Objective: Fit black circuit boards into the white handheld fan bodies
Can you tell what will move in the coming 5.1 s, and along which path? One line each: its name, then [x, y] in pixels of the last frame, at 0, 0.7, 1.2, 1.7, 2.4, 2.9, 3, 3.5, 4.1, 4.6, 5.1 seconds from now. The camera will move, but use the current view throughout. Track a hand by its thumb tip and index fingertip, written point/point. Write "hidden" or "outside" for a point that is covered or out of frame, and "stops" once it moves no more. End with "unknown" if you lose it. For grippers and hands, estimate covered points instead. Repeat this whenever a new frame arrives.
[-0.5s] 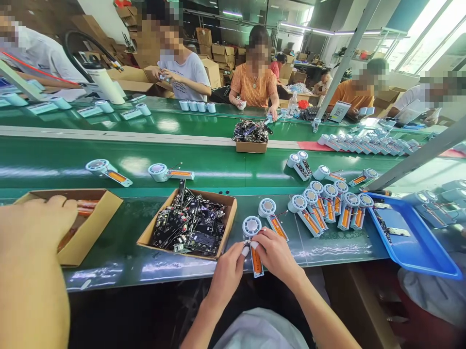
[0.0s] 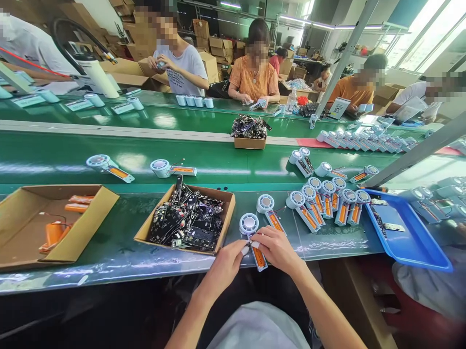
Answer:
white handheld fan body: [254, 240] [264, 242] [262, 240] [262, 240] [262, 240] [260, 241] [261, 241] [260, 243] [260, 245] [257, 246] [256, 246]
black circuit board: [245, 248] [253, 243] [248, 246] [249, 243] [246, 248] stops
left hand: [243, 248]/[250, 255] [250, 245]/[260, 248] [249, 248]/[255, 242] [252, 243]/[256, 250] [249, 249]/[252, 240] [246, 251]/[255, 240] [247, 250]/[256, 240] [246, 251]/[249, 236] [240, 259]/[258, 245] [243, 255]/[248, 242] [244, 255]/[254, 244]
right hand: [254, 241]/[248, 243] [262, 241]/[256, 243] [265, 232]/[261, 230] [262, 242]/[255, 244] [261, 238]/[255, 241] [262, 239]/[253, 239] [263, 238]/[253, 237] [272, 252]/[264, 243] [261, 238]/[260, 236] [260, 244]/[251, 245] [260, 242]/[252, 246]

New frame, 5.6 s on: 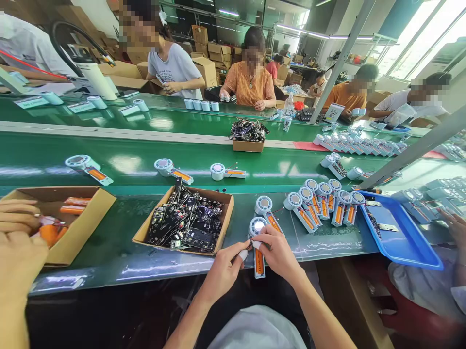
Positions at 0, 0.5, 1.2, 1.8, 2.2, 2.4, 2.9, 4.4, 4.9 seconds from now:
white handheld fan body: [258, 246] [257, 249] [255, 247] [251, 241] [250, 233] [249, 232] [254, 238] [251, 224] [252, 215]
black circuit board: [244, 251] [245, 248] [274, 270] [274, 258] [272, 259] [269, 241] [262, 252] [253, 232] [238, 225]
left hand: [246, 250]/[255, 243] [248, 245]/[256, 239] [263, 261]/[262, 249] [255, 249]/[256, 235] [255, 245]/[254, 232] [252, 239]/[250, 228] [250, 236]/[258, 234] [253, 233]/[258, 227] [208, 213]/[218, 214]
right hand: [257, 241]/[248, 242] [255, 239]/[252, 241] [259, 251]/[257, 248] [263, 238]/[260, 235] [264, 243]/[261, 235] [264, 245]/[264, 230] [252, 258]/[262, 272] [261, 252]/[253, 226] [277, 225]/[272, 213]

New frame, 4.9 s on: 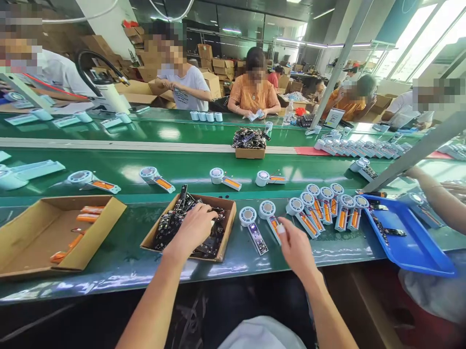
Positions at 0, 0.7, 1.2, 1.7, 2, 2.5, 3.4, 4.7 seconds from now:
white handheld fan body: [273, 221] [276, 239] [276, 239] [276, 243] [275, 243] [276, 242] [280, 241] [279, 239]
black circuit board: hidden [268, 253] [248, 251] [258, 256] [252, 254] [247, 249] [255, 245] [261, 249]
left hand: [210, 219]/[220, 220] [271, 248]/[272, 246] [247, 251]/[250, 241] [260, 262]/[261, 242] [259, 259]/[257, 247] [253, 252]/[258, 250] [268, 244]/[264, 252] [259, 250]/[263, 259]
right hand: [277, 230]/[273, 218] [290, 239]/[283, 234] [284, 255]/[275, 239] [276, 254]/[269, 256] [276, 254]/[265, 255] [273, 250]/[262, 248] [273, 250]/[264, 247] [273, 247]/[265, 244]

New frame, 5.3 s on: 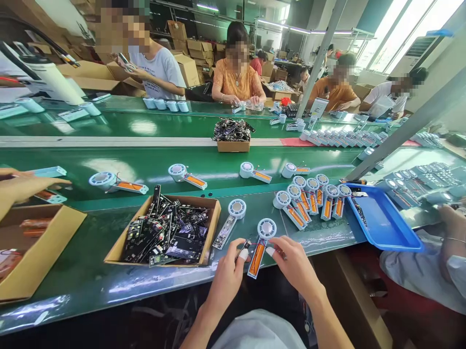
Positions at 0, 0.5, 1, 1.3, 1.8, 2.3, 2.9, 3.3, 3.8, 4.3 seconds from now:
black circuit board: [245, 246] [245, 251] [249, 247] [250, 246] [246, 256] [247, 255] [241, 251] stops
left hand: [243, 252]/[247, 243] [243, 256]/[250, 245] [250, 248]/[256, 251] [251, 250]/[255, 252] [245, 257]/[253, 245] [247, 255]/[256, 245] [248, 252]/[248, 245] [242, 253]/[243, 242] [235, 263]/[255, 249] [243, 253]/[250, 243]
right hand: [272, 248]/[265, 245] [264, 249]/[257, 248] [261, 247]/[252, 249] [260, 249]/[252, 251] [263, 247]/[255, 250] [263, 244]/[257, 249] [256, 247]/[251, 244] [255, 255]/[250, 257] [262, 245]/[253, 242] [260, 245]/[252, 246]

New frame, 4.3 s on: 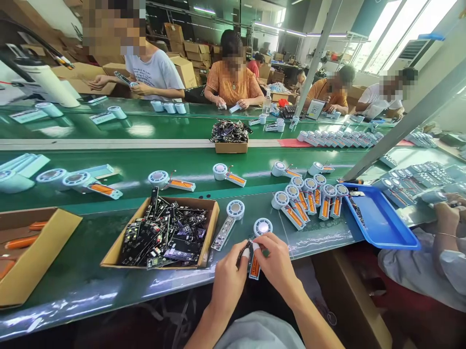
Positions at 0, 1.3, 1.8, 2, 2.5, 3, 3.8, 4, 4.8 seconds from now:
black circuit board: [224, 234] [224, 234] [224, 234] [224, 234] [224, 234] [224, 234] [224, 234] [224, 234] [230, 226]
white handheld fan body: [258, 247] [259, 245] [250, 244] [248, 243] [251, 248] [257, 246] [249, 230] [250, 230] [262, 220]
black circuit board: [243, 252] [268, 268] [274, 250] [272, 242] [257, 259] [265, 260] [253, 245] [252, 244] [264, 228]
left hand: [242, 254]/[249, 243] [251, 253]/[256, 247] [255, 242]/[255, 238] [251, 241]/[248, 236] [248, 242]/[252, 242] [259, 247]/[256, 238] [249, 238]/[247, 229] [249, 238]/[247, 230] [236, 230]/[238, 223]
right hand: [259, 245]/[251, 247] [258, 243]/[256, 243] [266, 242]/[266, 233] [268, 240]/[266, 236] [247, 262]/[260, 277] [262, 246]/[266, 266] [260, 259]/[253, 231] [263, 261]/[252, 231] [269, 239]/[263, 220]

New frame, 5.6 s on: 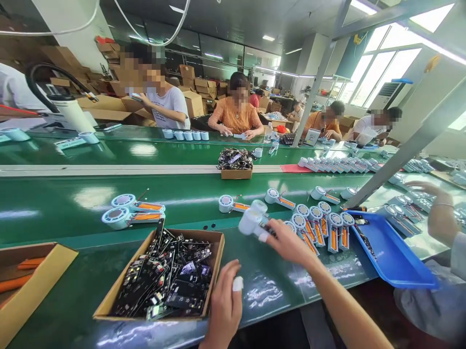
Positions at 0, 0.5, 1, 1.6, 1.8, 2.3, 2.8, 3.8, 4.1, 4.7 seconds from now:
white handheld fan body: [252, 225] [285, 185] [300, 190] stops
white handheld fan body: [261, 214] [292, 181] [305, 185] stops
white handheld fan body: [279, 199] [279, 199] [255, 195] [278, 237] stops
white handheld fan body: [233, 205] [233, 205] [236, 204] [255, 246] [258, 246] [267, 245] stops
white handheld fan body: [137, 204] [137, 204] [137, 204] [137, 204] [137, 204] [205, 236] [268, 267] [264, 253] stops
white handheld fan body: [130, 218] [130, 218] [130, 218] [130, 218] [130, 218] [196, 256] [261, 293] [255, 282] [250, 273] [252, 275]
black circuit board: hidden hidden hidden hidden hidden hidden hidden hidden [167, 246] [241, 313]
left hand: [236, 281]/[242, 267] [244, 270]/[248, 270] [243, 269]/[249, 270] [249, 271]/[246, 251] [255, 277]/[253, 253] [252, 271]/[252, 259] [244, 280]/[252, 257] [202, 250]/[210, 254] [172, 238]/[178, 236] [231, 304]/[237, 292]
right hand: [264, 229]/[267, 223] [287, 176]/[288, 174] [248, 192]/[251, 187] [266, 248]/[268, 242] [224, 223]/[224, 223] unknown

